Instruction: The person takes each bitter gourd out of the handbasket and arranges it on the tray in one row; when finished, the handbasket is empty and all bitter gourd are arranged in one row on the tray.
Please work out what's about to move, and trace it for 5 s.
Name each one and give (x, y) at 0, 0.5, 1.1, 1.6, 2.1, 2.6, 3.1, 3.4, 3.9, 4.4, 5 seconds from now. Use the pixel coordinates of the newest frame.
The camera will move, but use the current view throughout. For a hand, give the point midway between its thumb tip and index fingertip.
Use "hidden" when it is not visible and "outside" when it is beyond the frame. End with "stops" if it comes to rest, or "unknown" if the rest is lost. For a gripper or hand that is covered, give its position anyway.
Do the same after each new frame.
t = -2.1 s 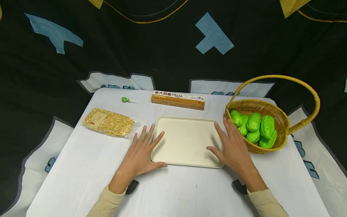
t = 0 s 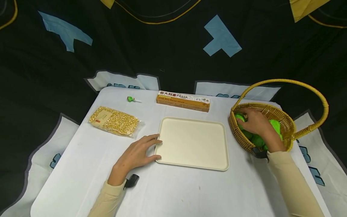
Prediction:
green bitter gourd: (240, 119) (240, 119) (244, 118) (249, 119) (241, 119) (216, 122) (192, 126) (182, 129) (173, 128) (167, 127) (166, 128)
left hand: (157, 149) (157, 150) (157, 150) (157, 151) (155, 153) stops
right hand: (232, 115) (232, 116) (237, 116) (243, 117) (237, 118) (213, 121) (188, 126) (178, 128) (168, 128) (161, 127) (166, 126)

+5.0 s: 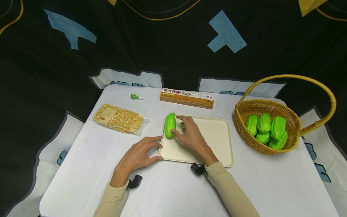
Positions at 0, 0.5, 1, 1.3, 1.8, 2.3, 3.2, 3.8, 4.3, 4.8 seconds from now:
green bitter gourd: (278, 128) (278, 128) (278, 128) (278, 128) (278, 128) (278, 127) (277, 129) (279, 125) (272, 125) (254, 127)
right hand: (170, 123) (193, 118) (224, 113) (241, 114) (264, 117) (274, 119) (274, 121) (276, 118) (268, 118) (249, 121)

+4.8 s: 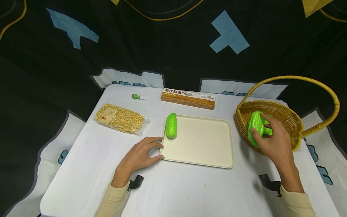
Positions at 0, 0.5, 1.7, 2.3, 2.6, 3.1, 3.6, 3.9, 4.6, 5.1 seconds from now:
green bitter gourd: (256, 128) (232, 131) (190, 133) (184, 129) (181, 127) stops
right hand: (251, 122) (226, 127) (184, 127) (178, 122) (175, 120) (184, 117) (204, 114) (216, 114) (245, 115) (259, 114)

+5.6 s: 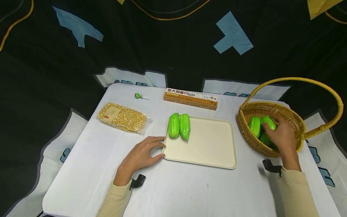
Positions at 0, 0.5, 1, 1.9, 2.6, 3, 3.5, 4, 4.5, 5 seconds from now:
green bitter gourd: (268, 125) (268, 122) (268, 121) (251, 119) (223, 120) (212, 122) (204, 126) (198, 129) (196, 129) (196, 130)
right hand: (264, 118) (265, 121) (265, 117) (247, 118) (219, 119) (208, 121) (199, 124) (193, 126) (191, 127) (202, 122)

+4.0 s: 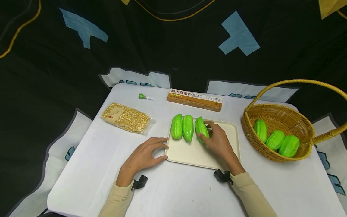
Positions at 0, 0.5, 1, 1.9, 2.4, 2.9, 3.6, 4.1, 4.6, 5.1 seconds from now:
green bitter gourd: (260, 130) (260, 130) (260, 130) (260, 130) (260, 129) (260, 128) (259, 127) (265, 126) (269, 124) (260, 126)
right hand: (197, 128) (194, 129) (206, 123) (248, 118) (256, 121) (254, 123) (253, 123) (259, 120) (263, 118) (256, 121)

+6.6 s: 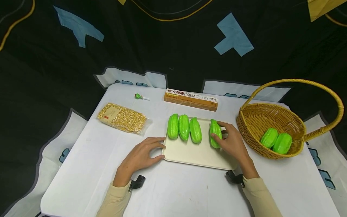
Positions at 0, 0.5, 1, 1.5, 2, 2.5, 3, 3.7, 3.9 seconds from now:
green bitter gourd: (215, 134) (208, 132) stops
right hand: (210, 128) (203, 126) (200, 125) (204, 125) (217, 122) (235, 121) (250, 123) (262, 127) (262, 127)

